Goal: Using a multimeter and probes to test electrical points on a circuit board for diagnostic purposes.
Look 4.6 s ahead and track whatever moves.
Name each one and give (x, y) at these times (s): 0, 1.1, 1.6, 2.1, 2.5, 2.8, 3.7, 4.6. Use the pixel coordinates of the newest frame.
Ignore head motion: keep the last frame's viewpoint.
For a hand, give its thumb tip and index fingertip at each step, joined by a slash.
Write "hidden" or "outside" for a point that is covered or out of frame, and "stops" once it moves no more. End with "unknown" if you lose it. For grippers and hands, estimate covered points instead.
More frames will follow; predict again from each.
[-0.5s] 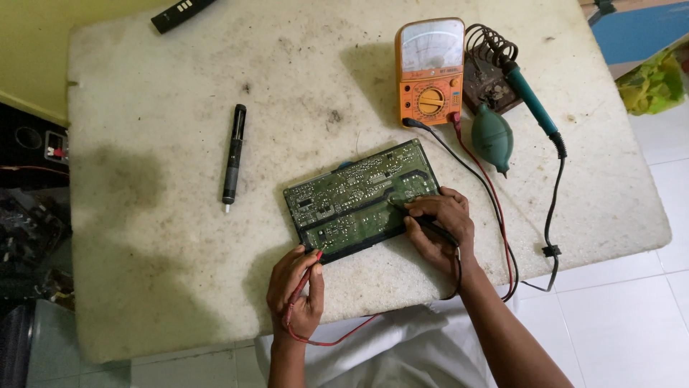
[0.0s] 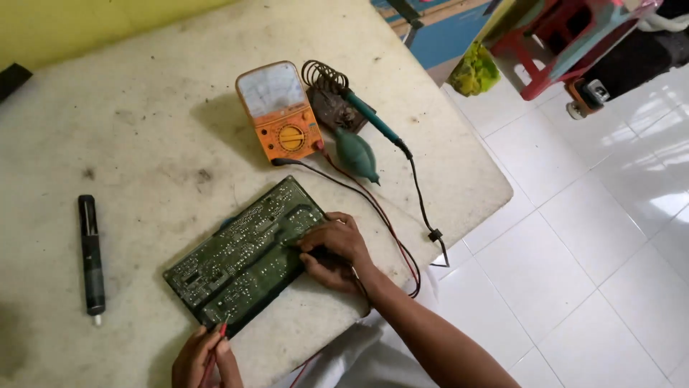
red multimeter probe: (214, 354) (214, 337) (202, 375) (202, 375) (204, 387) (205, 373) stops
black multimeter probe: (326, 257) (330, 244) (317, 261) (312, 260) (321, 268) stops
left hand: (222, 342)/(216, 331) (223, 321)/(224, 305) (209, 355)/(209, 340) (210, 353)/(210, 339) (214, 356)/(211, 337) (215, 354)/(214, 341) stops
right hand: (302, 253)/(304, 251) (309, 241)/(318, 240) (301, 260)/(306, 259) (300, 260)/(304, 259) (299, 261)/(304, 265) (297, 265)/(301, 261) stops

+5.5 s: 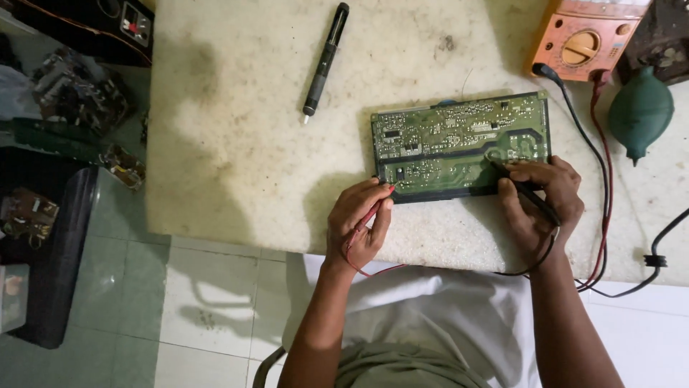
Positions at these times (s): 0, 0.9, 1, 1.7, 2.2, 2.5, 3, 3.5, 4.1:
left hand: (386, 202)/(389, 191) (390, 204)/(392, 192) (390, 204)/(392, 192) (393, 205)/(394, 195) stops

